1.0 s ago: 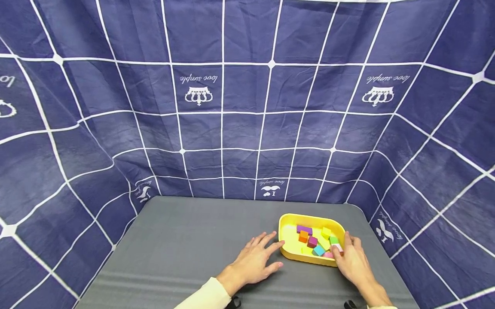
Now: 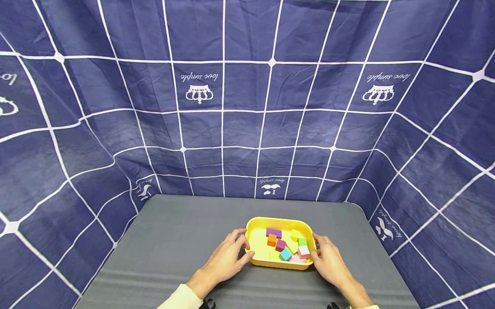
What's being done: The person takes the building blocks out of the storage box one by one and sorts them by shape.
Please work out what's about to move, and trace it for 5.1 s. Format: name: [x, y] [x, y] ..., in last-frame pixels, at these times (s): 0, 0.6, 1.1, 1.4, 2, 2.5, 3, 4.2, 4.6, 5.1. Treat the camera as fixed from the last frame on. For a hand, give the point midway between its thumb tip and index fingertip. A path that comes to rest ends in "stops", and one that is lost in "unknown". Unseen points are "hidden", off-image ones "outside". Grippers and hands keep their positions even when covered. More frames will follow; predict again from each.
yellow plastic storage box: [281, 243] [264, 245] [255, 246] stops
pink cube block: [304, 252] [304, 252] [304, 252] [304, 252] [304, 252] [272, 242] [271, 242] [283, 230] [291, 228] [295, 231]
left hand: [248, 256] [235, 247] [234, 247] [231, 247] [230, 247] [233, 246] [231, 242] stops
right hand: [312, 246] [296, 248] [285, 250] [281, 250] [273, 253] [270, 259] [270, 258] [282, 238] [291, 235] [294, 236]

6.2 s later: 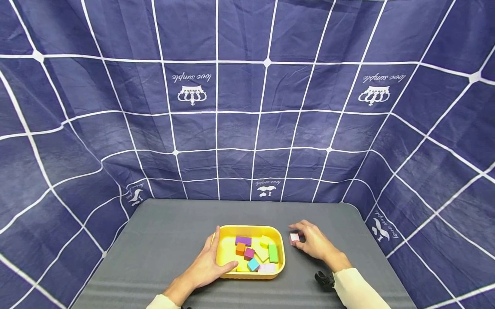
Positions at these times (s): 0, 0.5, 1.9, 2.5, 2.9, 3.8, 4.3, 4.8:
teal cube block: [253, 265] [253, 265] [253, 265] [254, 265] [254, 264] [260, 249] [266, 245] [277, 239]
right hand: [289, 238] [280, 233] [250, 271] [251, 272] [251, 271] [257, 255] [262, 248] [274, 243]

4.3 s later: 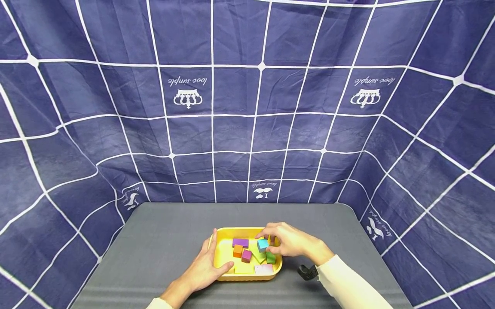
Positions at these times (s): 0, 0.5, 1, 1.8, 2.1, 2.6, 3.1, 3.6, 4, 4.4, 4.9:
teal cube block: [263, 245] [274, 239] [285, 234] [302, 233] [303, 235] stops
right hand: [259, 249] [270, 244] [281, 238] [300, 236] [301, 237] [301, 243] [299, 243] [297, 237] [289, 233] [275, 233] [259, 238]

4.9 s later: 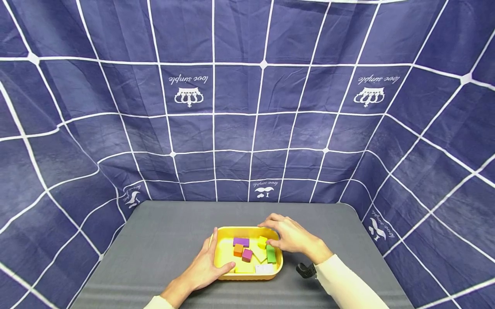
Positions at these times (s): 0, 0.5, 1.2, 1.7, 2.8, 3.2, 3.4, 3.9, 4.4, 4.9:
orange cube block: [238, 251] [238, 251] [238, 251] [238, 251] [239, 251] [242, 250] [242, 248] [249, 246] [256, 244] [264, 241]
right hand: [260, 237] [245, 243] [233, 255] [232, 258] [234, 256] [235, 253] [236, 252] [243, 249] [252, 247] [260, 243]

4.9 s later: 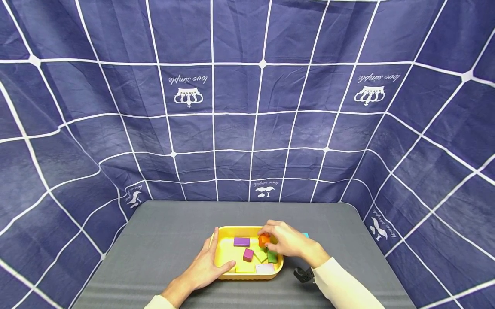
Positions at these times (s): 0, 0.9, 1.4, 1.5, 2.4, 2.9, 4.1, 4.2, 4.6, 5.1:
orange cube block: [264, 240] [277, 234] [287, 231] [289, 230] [308, 231] [315, 233] [316, 238] stops
right hand: [260, 243] [273, 237] [283, 235] [285, 234] [305, 234] [314, 237] [313, 243] [313, 243] [312, 239] [306, 235]

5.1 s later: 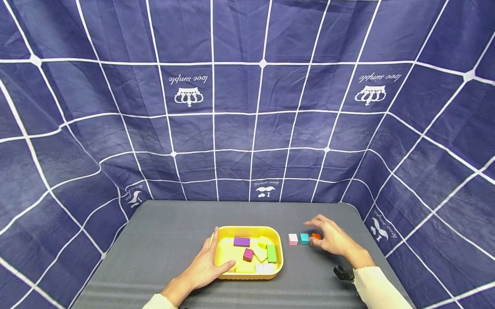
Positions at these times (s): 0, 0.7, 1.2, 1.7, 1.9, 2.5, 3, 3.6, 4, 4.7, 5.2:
yellow cube block: [263, 243] [263, 243] [263, 243] [263, 243] [263, 243] [263, 243] [258, 246] [257, 244] [260, 240] [268, 235] [278, 232]
right hand: [306, 235] [290, 237] [276, 239] [262, 245] [257, 249] [253, 255] [253, 252] [254, 248] [256, 244] [264, 239] [274, 236]

